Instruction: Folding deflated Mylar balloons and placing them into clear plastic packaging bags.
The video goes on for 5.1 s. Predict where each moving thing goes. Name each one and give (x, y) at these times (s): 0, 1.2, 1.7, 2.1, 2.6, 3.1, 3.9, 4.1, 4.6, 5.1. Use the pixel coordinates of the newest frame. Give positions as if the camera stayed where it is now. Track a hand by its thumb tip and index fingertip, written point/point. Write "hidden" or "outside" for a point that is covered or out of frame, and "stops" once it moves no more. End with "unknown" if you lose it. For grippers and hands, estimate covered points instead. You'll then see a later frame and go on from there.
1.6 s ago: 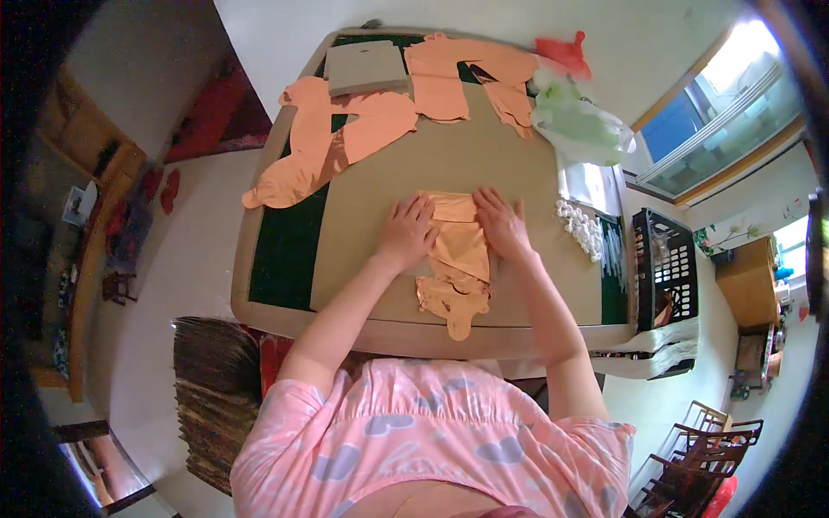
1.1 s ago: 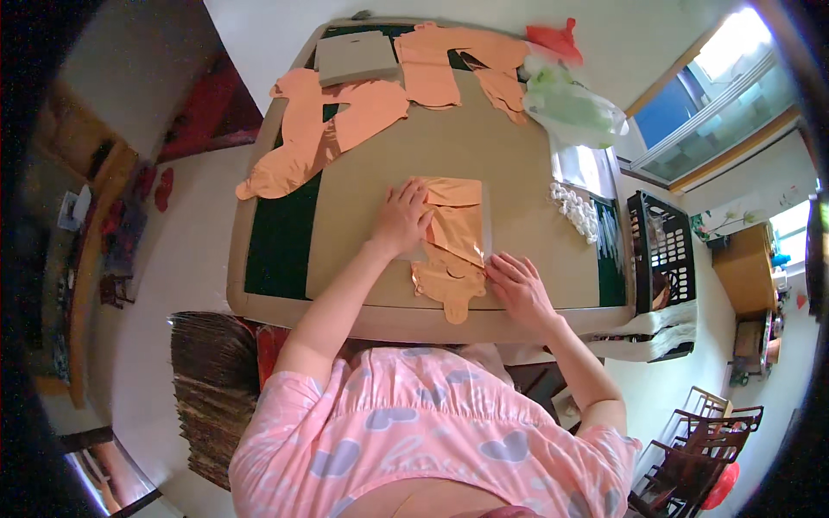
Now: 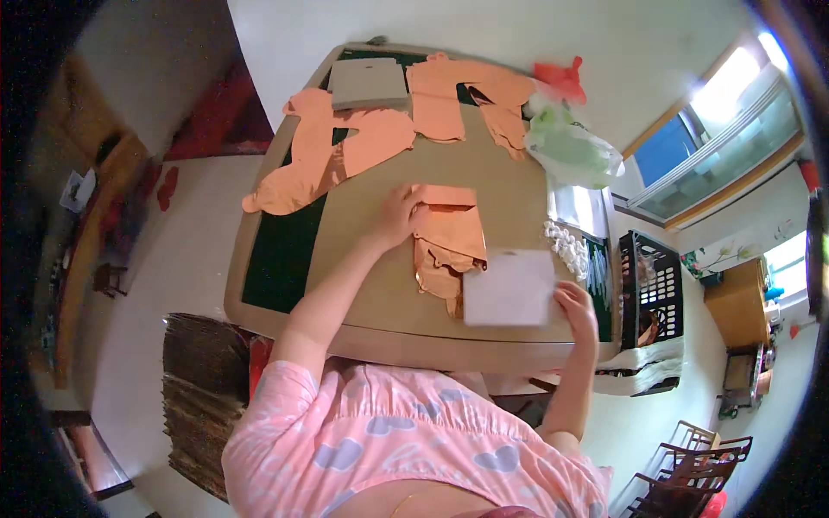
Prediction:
rose-gold foil balloon: (448, 240) (447, 219) (445, 220) (447, 220) (447, 223) (447, 222) (444, 222) (442, 218) (442, 217) (445, 208)
grey-white cardboard backing card: (509, 287) (446, 298) (446, 298) (452, 297) (443, 306) (444, 307) (444, 307) (444, 307) (445, 298) (440, 291)
left hand: (419, 210)/(420, 190) (452, 279)/(458, 260) (409, 239)/(418, 231) (409, 236)/(420, 228) (422, 233)/(423, 224) (417, 239)/(426, 231) (426, 223)/(405, 208) (420, 222)/(405, 214) (422, 223)/(411, 218) (422, 221)/(415, 214)
right hand: (555, 291)/(554, 285) (464, 243)/(464, 239) (463, 243)/(464, 237) (454, 261)/(450, 253) (449, 258)/(445, 244) (449, 258)/(442, 242) (447, 257)/(439, 243) (447, 255)/(439, 242) (457, 294)/(452, 271) (451, 283)/(447, 262)

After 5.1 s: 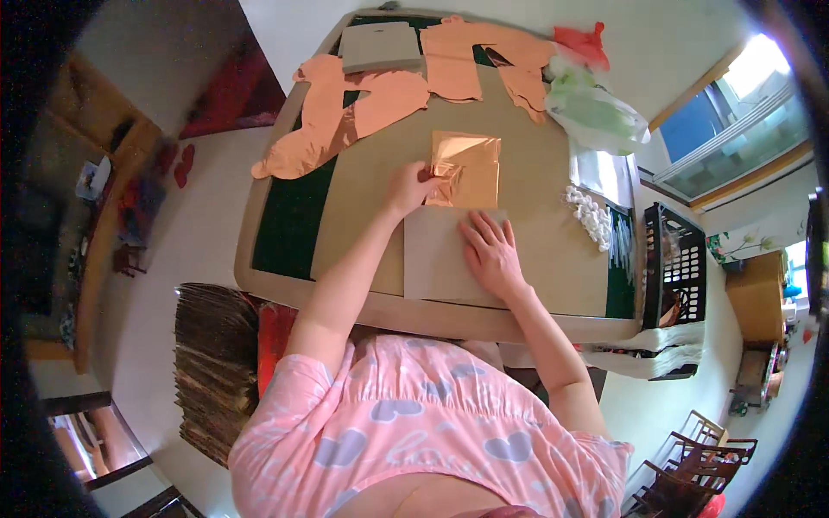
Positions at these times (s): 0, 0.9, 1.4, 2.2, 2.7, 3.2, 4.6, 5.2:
rose-gold foil balloon: (464, 170) (470, 240) (461, 243) (459, 248) (459, 244) (461, 241) (468, 242) (470, 238)
grey-white cardboard backing card: (455, 255) (451, 282) stops
left hand: (440, 183)/(432, 176) (435, 233)/(440, 230) (437, 234)/(442, 230) (452, 239)/(448, 209) (450, 247)/(438, 206) (427, 231)/(416, 198) (466, 244)/(455, 204) (457, 243)/(443, 202)
right hand: (468, 248)/(465, 225) (486, 263)/(475, 240) (461, 232)/(460, 209) (462, 236)/(460, 212) (474, 236)/(477, 207) (476, 233)/(479, 205) (477, 232)/(485, 206) (494, 228)/(509, 202)

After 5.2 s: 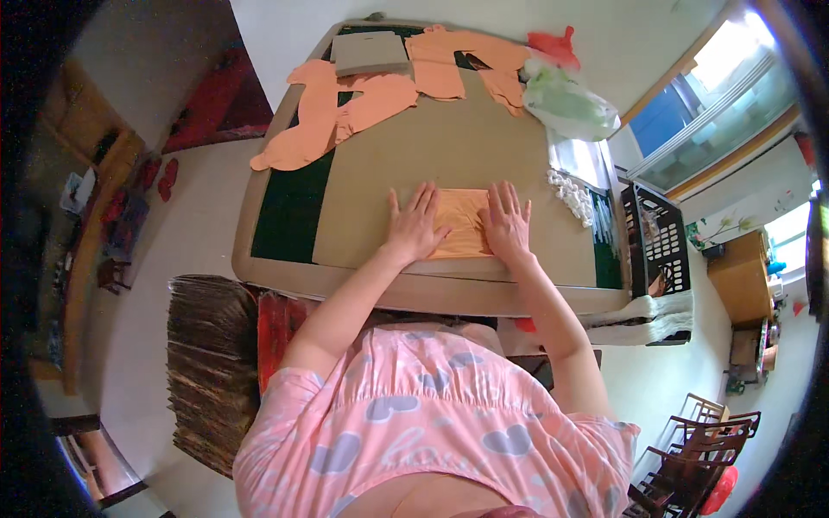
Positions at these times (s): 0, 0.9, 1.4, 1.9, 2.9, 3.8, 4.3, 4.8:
rose-gold foil balloon: (460, 223) (460, 219) (463, 221) (456, 222) (449, 238) (454, 216) (453, 216) (459, 214)
grey-white cardboard backing card: (454, 246) (454, 246) (448, 234) (558, 281) (450, 172) (447, 176) (461, 184) (461, 184)
left hand: (448, 228)/(432, 190) (450, 222)/(434, 186) (455, 225)/(437, 187) (422, 189)/(406, 168) (415, 201)/(418, 182) (434, 207)/(428, 181) (443, 224)/(430, 187) (456, 222)/(446, 184)
right hand: (481, 212)/(493, 187) (513, 250)/(510, 236) (502, 216)/(503, 217) (605, 258)/(602, 253) (455, 235)/(450, 209) (464, 211)/(460, 186) unknown

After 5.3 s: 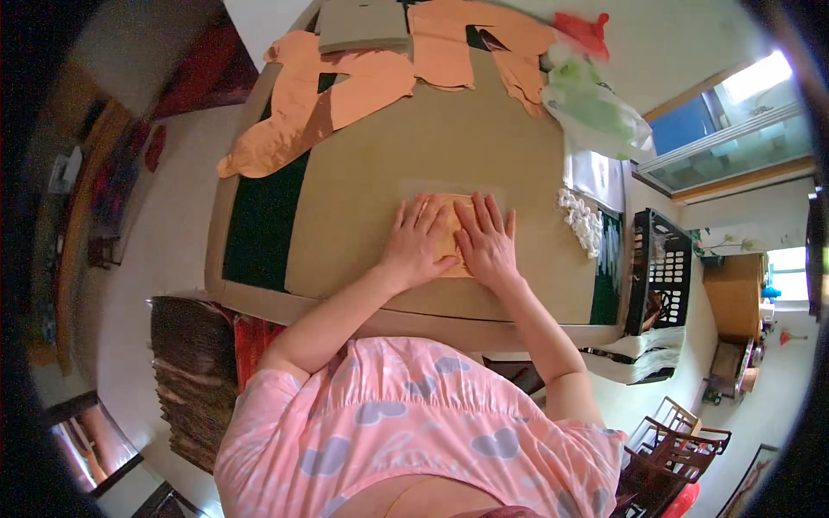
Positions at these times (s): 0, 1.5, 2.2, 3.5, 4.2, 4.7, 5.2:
rose-gold foil balloon: (451, 234) (459, 237) (464, 232) (529, 257) (451, 258) stops
clear plastic bag with printed text: (447, 194) (423, 154) (418, 138) (415, 171) (434, 184) (435, 187) (440, 191)
left hand: (454, 258)/(444, 207) (454, 261)/(442, 209) (451, 247)/(441, 199) (427, 191)/(427, 187) (446, 201)/(443, 201) (446, 209)/(444, 205) (448, 214)/(447, 208)
right hand: (460, 234)/(462, 203) (464, 179)/(457, 172) (494, 213)/(501, 202) (564, 250)/(570, 231) (487, 242)/(516, 211) (486, 234)/(513, 201) (484, 236)/(510, 203)

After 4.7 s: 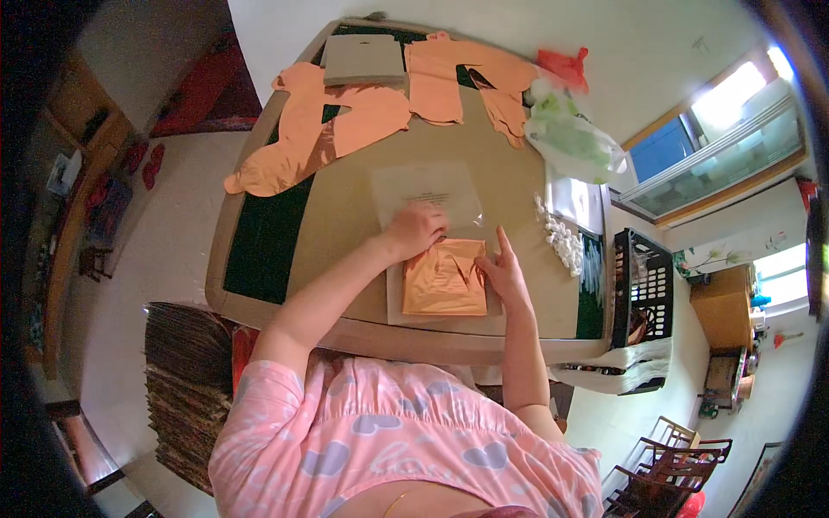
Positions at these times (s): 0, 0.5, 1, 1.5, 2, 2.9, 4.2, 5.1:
rose-gold foil balloon: (446, 277) (444, 277) (442, 276) (441, 238) (442, 233) (448, 221) (436, 217) (432, 214)
grey-white cardboard backing card: hidden hidden (442, 276) (435, 241) (437, 236) (441, 218) (433, 215) (429, 214)
clear plastic bag with printed text: (429, 211) (433, 215) (436, 221) (442, 204) (441, 201) (446, 202) (433, 210) (429, 219)
left hand: (439, 233)/(436, 229) (441, 237)/(439, 232) (440, 244)/(442, 237) (376, 227)/(395, 217) (376, 222)/(418, 210) (428, 211)/(439, 204) (435, 239)/(445, 235) (423, 304)/(426, 281)
right hand: (475, 256)/(500, 226) (474, 259)/(497, 229) (490, 288)/(499, 270) (484, 273)/(488, 259) (485, 267)/(489, 253) (459, 260)/(453, 250) (453, 265)/(450, 255) (440, 278)/(435, 254)

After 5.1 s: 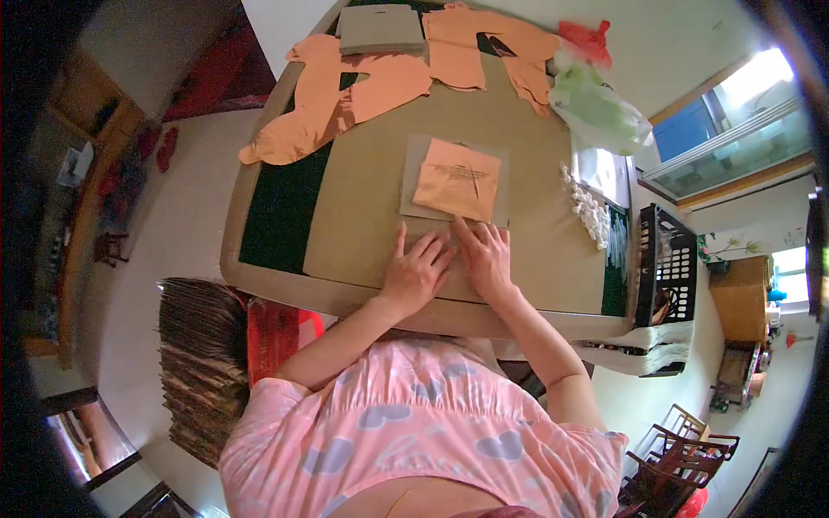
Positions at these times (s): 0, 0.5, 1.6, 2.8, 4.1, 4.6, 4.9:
thin translucent plastic straw: hidden hidden hidden (621, 267) (509, 242) (499, 206) (496, 196)
left hand: (447, 273)/(451, 250) (448, 269)/(452, 248) (447, 227)/(457, 207) (451, 231)/(456, 219) stops
right hand: (465, 246)/(460, 221) (485, 246)/(478, 225) (478, 249)/(479, 234) (619, 269)/(623, 274) (520, 263)/(525, 267) (498, 227)/(503, 228) (491, 226)/(497, 222)

